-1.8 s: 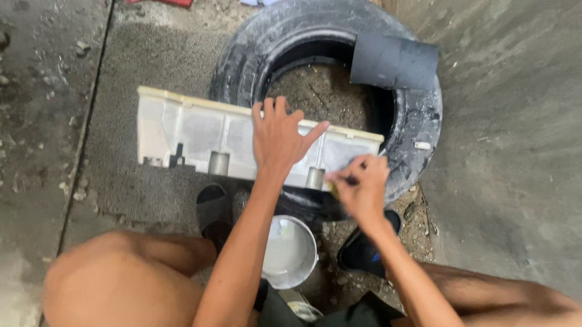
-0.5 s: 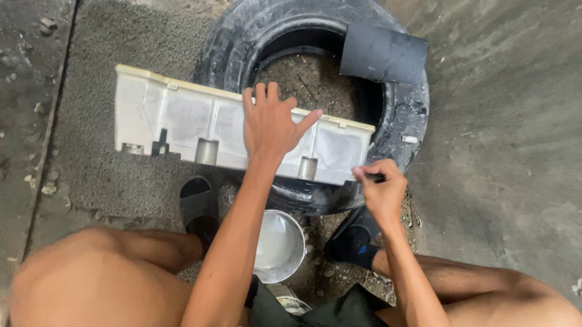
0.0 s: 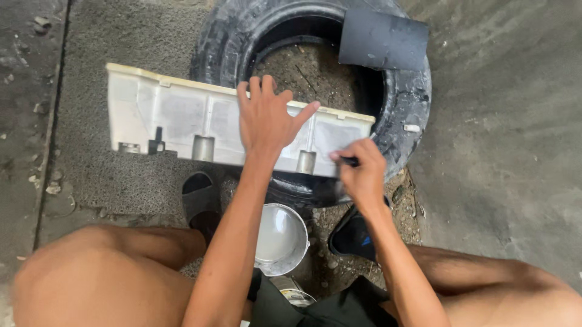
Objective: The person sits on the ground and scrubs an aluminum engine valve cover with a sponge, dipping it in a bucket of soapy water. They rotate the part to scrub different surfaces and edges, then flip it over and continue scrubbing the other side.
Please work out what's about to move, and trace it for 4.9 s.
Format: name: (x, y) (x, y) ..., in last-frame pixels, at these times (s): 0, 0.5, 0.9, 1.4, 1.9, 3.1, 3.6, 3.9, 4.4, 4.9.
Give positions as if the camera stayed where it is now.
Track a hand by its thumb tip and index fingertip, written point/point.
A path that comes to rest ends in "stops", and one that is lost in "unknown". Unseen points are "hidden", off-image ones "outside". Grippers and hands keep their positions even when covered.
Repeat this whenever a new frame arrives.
aluminum engine valve cover: (237, 124) (239, 126) (241, 128) (242, 128) (244, 129) (255, 127) stops
small yellow and black scrubbing pad: (346, 161) (336, 153) (330, 157) (335, 174) (319, 135) (294, 123) (288, 121) (256, 131) (196, 122) (254, 143)
left hand: (318, 105)/(287, 100) (319, 105)/(288, 102) (319, 106)/(288, 101) (319, 106)/(289, 102) (287, 99)/(288, 95) (306, 151)/(300, 117) (294, 134)/(293, 116) (250, 150)/(259, 131) (192, 142)/(196, 124) (242, 151)/(245, 136)
right hand: (331, 157)/(339, 158) (327, 148)/(335, 151) (320, 149)/(330, 152) (323, 160)/(332, 161) (313, 126)/(319, 123) (321, 90)/(323, 94) (321, 89)/(324, 93) (318, 88)/(323, 91) (318, 91)/(321, 92) (317, 93)/(321, 96)

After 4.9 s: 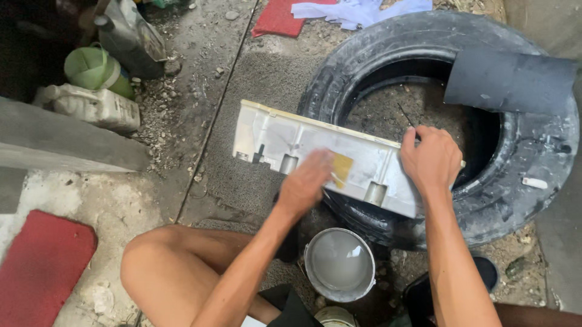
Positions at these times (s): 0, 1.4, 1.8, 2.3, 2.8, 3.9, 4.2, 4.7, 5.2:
small yellow and black scrubbing pad: (337, 169) (317, 148) (364, 170) (343, 179) (359, 182) (309, 153) (371, 171) (353, 153) (298, 130)
left hand: (326, 174)/(331, 161) (311, 154)/(305, 131) (348, 181)/(361, 164) (349, 196)/(360, 178) (353, 203)/(368, 186) (298, 165)/(311, 145) (373, 193)/(384, 172) (359, 179)/(369, 152) (301, 154)/(306, 126)

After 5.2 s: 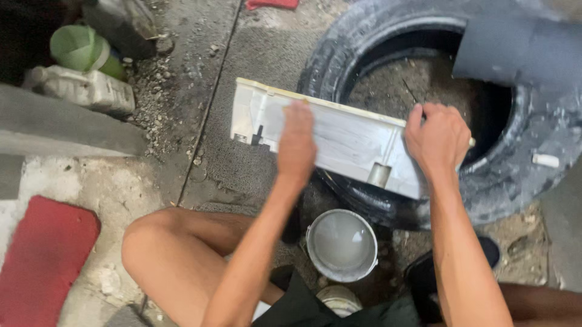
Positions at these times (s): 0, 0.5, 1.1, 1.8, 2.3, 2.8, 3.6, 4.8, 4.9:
aluminum engine valve cover: (344, 139) (343, 140) (336, 134) (335, 133) (343, 136) (348, 138) (346, 137) (340, 128) (339, 129)
small yellow and black scrubbing pad: (298, 110) (276, 110) (339, 133) (409, 171) (407, 132) (378, 127) (405, 132) (454, 140) (438, 137)
left hand: (301, 134)/(306, 105) (273, 127)/(278, 104) (325, 156)/(342, 134) (409, 198)/(415, 184) (315, 90)/(304, 69) (326, 91)/(326, 71) (326, 92)/(326, 74) (353, 102)/(314, 68) (346, 103)/(308, 71)
right hand: (417, 108)/(422, 117) (418, 108)/(422, 116) (428, 127)/(428, 111) (419, 162)/(406, 168) (395, 130)/(405, 126) (372, 121)/(379, 114) (398, 125)/(407, 121) (438, 129)/(450, 130) (424, 130)/(435, 128)

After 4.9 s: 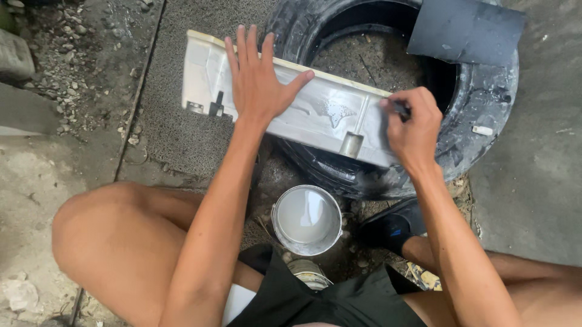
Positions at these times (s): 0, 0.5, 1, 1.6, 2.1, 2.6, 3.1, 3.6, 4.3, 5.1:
aluminum engine valve cover: (302, 103) (304, 106) (306, 105) (318, 110) (331, 110) (331, 110) (332, 110) (327, 107) (298, 106) (297, 114)
small yellow and black scrubbing pad: (399, 109) (397, 104) (395, 100) (387, 99) (271, 57) (284, 60) (287, 58) (410, 91) (450, 101) (446, 107)
left hand: (311, 73)/(269, 35) (319, 77)/(276, 41) (321, 76)/(278, 40) (236, 38)/(202, 14) (223, 42)/(214, 54) (227, 42)/(217, 54) (227, 41)/(215, 52) (226, 39)/(215, 50) (281, 63)/(260, 38) (296, 69)/(278, 52)
right hand: (387, 102)/(396, 100) (375, 98)/(385, 95) (369, 98)/(383, 96) (368, 98)/(383, 101) (261, 60)/(274, 59) (275, 62)/(286, 59) (276, 60)/(289, 61) (388, 91)/(402, 93) (435, 97)/(439, 96) (427, 106)/(438, 111)

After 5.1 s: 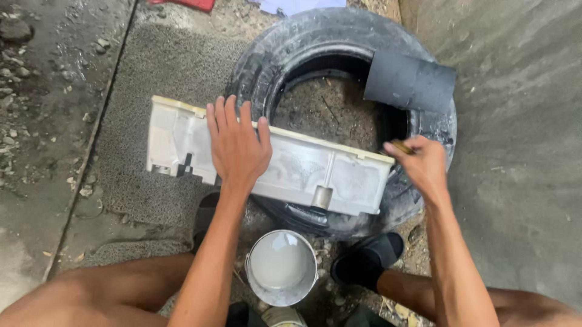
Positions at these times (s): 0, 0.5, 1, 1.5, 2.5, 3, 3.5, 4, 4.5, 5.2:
small yellow and black scrubbing pad: (402, 147) (352, 143) hidden hidden (227, 123) (226, 121) (211, 114) (236, 118) hidden hidden
left hand: (263, 119)/(245, 103) (277, 123)/(267, 106) (306, 145)/(318, 117) (289, 152)/(297, 123) (222, 133)/(227, 109) (224, 134)/(228, 111) (215, 127)/(215, 105) (231, 138)/(240, 112) (329, 158)/(339, 136) (349, 163)/(360, 141)
right hand: (386, 146)/(396, 150) (354, 137)/(358, 131) (360, 124)/(355, 119) (362, 121)/(366, 123) (362, 129)/(364, 126) (361, 130)/(363, 128) (361, 129)/(362, 127) (363, 126)/(364, 127) (381, 118)/(367, 126) (410, 126)/(371, 122)

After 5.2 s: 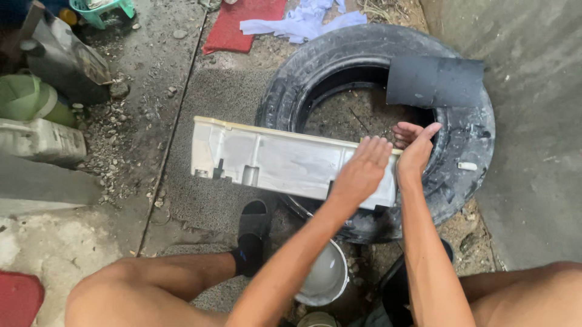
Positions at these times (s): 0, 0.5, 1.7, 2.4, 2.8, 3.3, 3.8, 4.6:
small yellow and black scrubbing pad: hidden hidden (234, 128) (223, 122) (215, 115) hidden hidden hidden
left hand: (378, 167)/(386, 144) (306, 154)/(318, 125) (227, 132)/(234, 115) (226, 124)/(220, 113) (219, 121)/(217, 113) (232, 135)/(233, 125) (235, 129)/(233, 122) (285, 141)/(287, 133)
right hand: (439, 125)/(400, 125) (425, 123)/(397, 129) (420, 118)/(402, 128) (412, 119)/(401, 127) (407, 121)/(400, 128) stops

